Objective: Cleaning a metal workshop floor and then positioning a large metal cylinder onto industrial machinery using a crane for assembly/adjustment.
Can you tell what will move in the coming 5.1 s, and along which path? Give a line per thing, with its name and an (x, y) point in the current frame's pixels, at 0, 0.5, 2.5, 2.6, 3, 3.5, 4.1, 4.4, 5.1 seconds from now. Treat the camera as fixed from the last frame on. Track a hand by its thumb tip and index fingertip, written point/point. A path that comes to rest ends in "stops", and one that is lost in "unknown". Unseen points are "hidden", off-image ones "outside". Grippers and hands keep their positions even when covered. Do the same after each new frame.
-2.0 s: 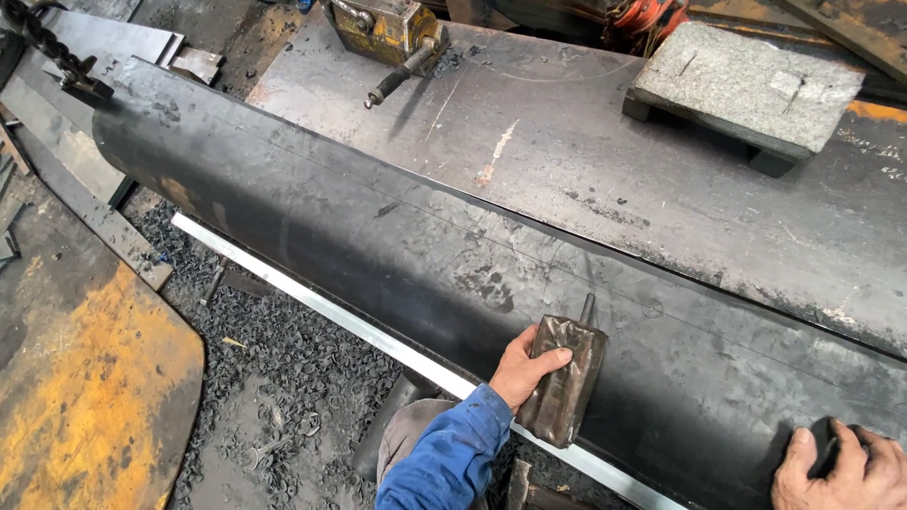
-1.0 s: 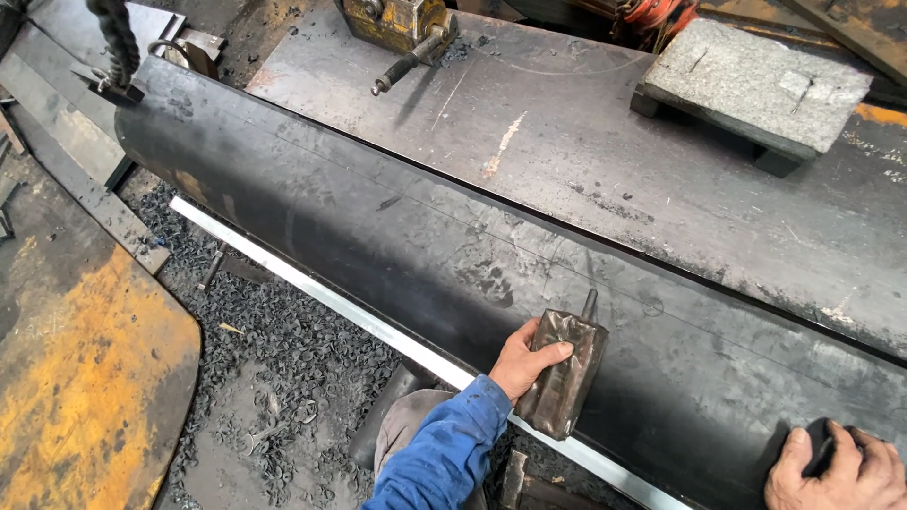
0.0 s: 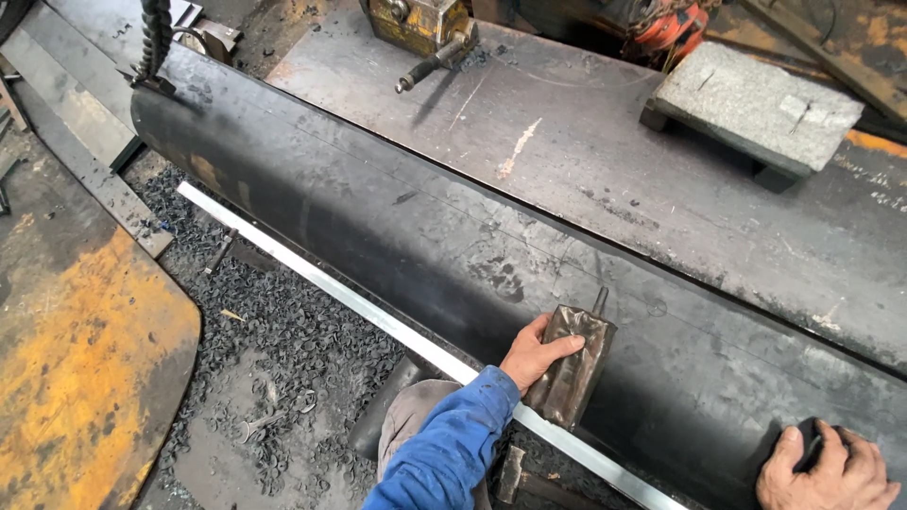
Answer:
plastic-wrapped crane remote: (571, 366) (570, 363) hidden hidden (603, 350) (605, 372) (641, 400) (646, 400) (651, 398)
right hand: (796, 455)/(815, 448) (804, 449)/(822, 444) outside outside (841, 454)/(872, 459) (855, 456)/(884, 455) outside outside outside

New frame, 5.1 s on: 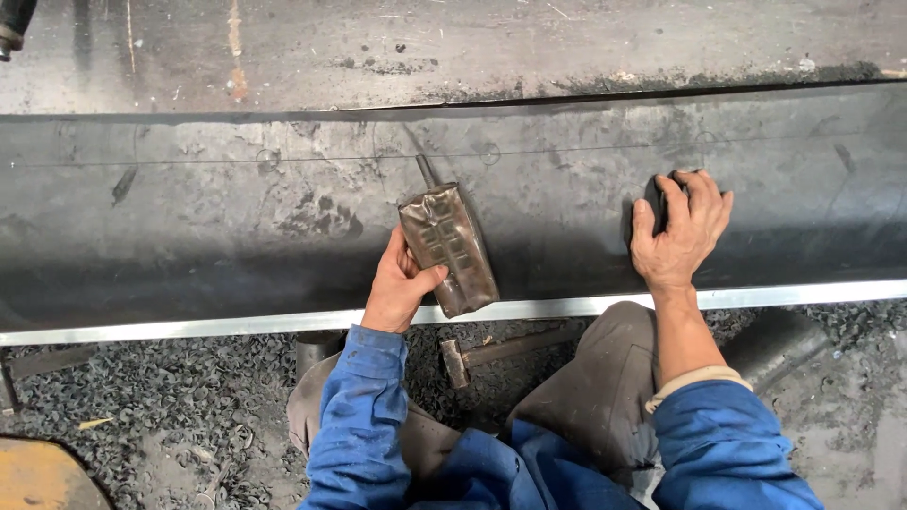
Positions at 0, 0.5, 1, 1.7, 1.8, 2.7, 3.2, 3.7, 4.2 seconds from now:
plastic-wrapped crane remote: (448, 251) (445, 246) (445, 253) (434, 263) (435, 262) (410, 250) (403, 242) (399, 233) (403, 229)
left hand: (442, 269)/(429, 215) (442, 263)/(427, 209) (441, 256)/(429, 209) (429, 241)/(429, 220) (429, 241)/(429, 220) (399, 228)/(399, 211) (395, 217)/(396, 204) (389, 209)/(389, 199) (392, 204)/(393, 194)
right hand: (635, 202)/(658, 182) (637, 202)/(660, 181) (637, 204)/(661, 183) (635, 206)/(658, 189) (635, 207)/(657, 193) (604, 204)/(619, 186) (600, 194)/(615, 180) stops

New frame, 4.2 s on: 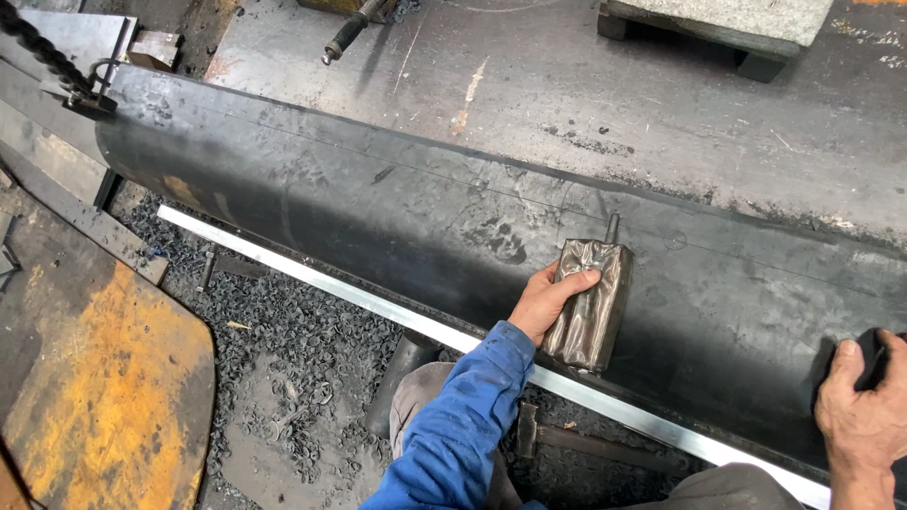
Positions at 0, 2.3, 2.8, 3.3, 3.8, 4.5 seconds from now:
plastic-wrapped crane remote: (588, 305) outside outside (607, 179) (580, 254) (580, 254)
long silver metal bar: (553, 382) (553, 382) (553, 382) (553, 382) (618, 447) (557, 424)
left hand: (591, 275)/(594, 269) outside (421, 503)/(428, 480) (582, 161)/(571, 162) (548, 420)/(541, 384) (519, 426)/(513, 395)
right hand: (847, 357)/(875, 352) outside outside outside outside (678, 501)/(703, 484)

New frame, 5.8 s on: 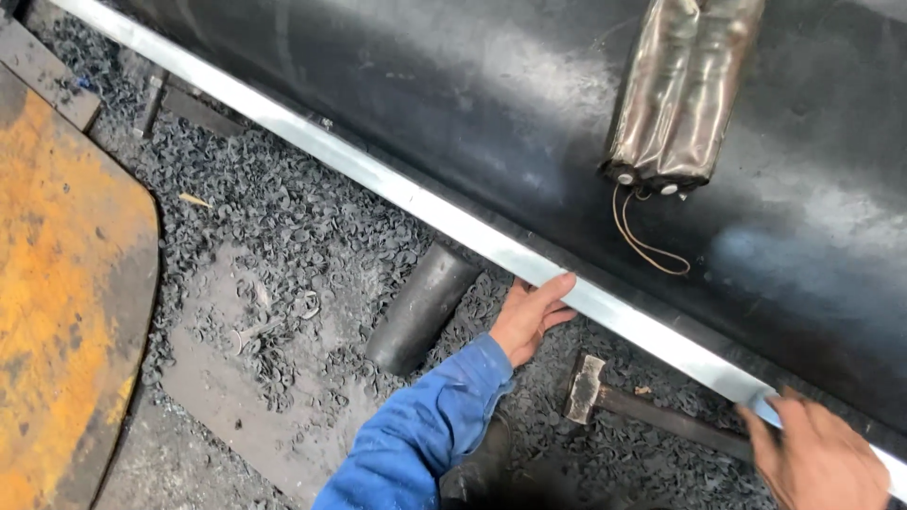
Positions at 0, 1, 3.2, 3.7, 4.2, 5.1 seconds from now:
long silver metal bar: (595, 303) (583, 294) outside outside outside outside
short dark steel cylinder: (421, 309) (448, 281) hidden hidden hidden hidden
left hand: (567, 279)/(555, 264) (609, 310)/(589, 294) unknown
right hand: (742, 421)/(774, 411) (417, 357)/(412, 343) outside outside outside outside

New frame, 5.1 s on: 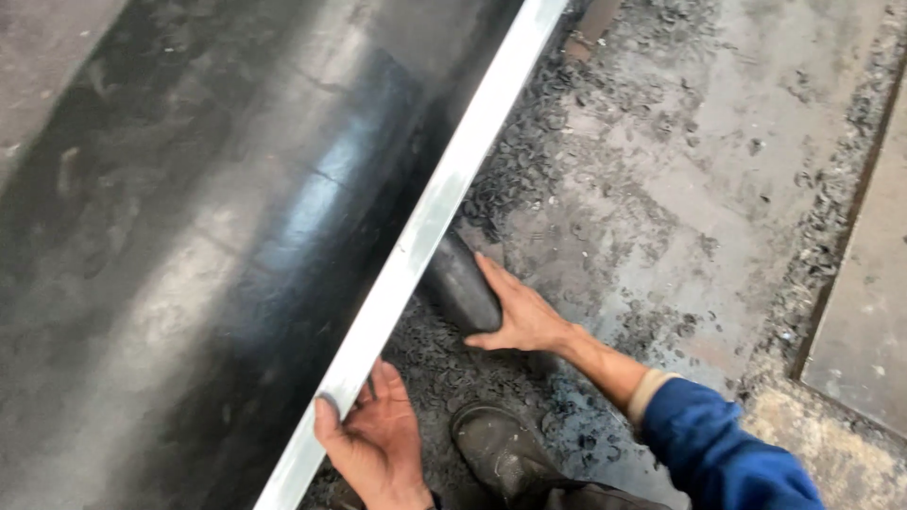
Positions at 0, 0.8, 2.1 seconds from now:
long silver metal bar: (411, 255) outside outside
short dark steel cylinder: (461, 283) (425, 334) hidden
rusty clamp bolt: (400, 407) (400, 407) (386, 448)
left hand: (317, 400)/(335, 373) (392, 489)/(415, 450) outside/(383, 501)
right hand: (471, 345)/(487, 254) (455, 393)/(454, 358) (422, 465)/(412, 455)

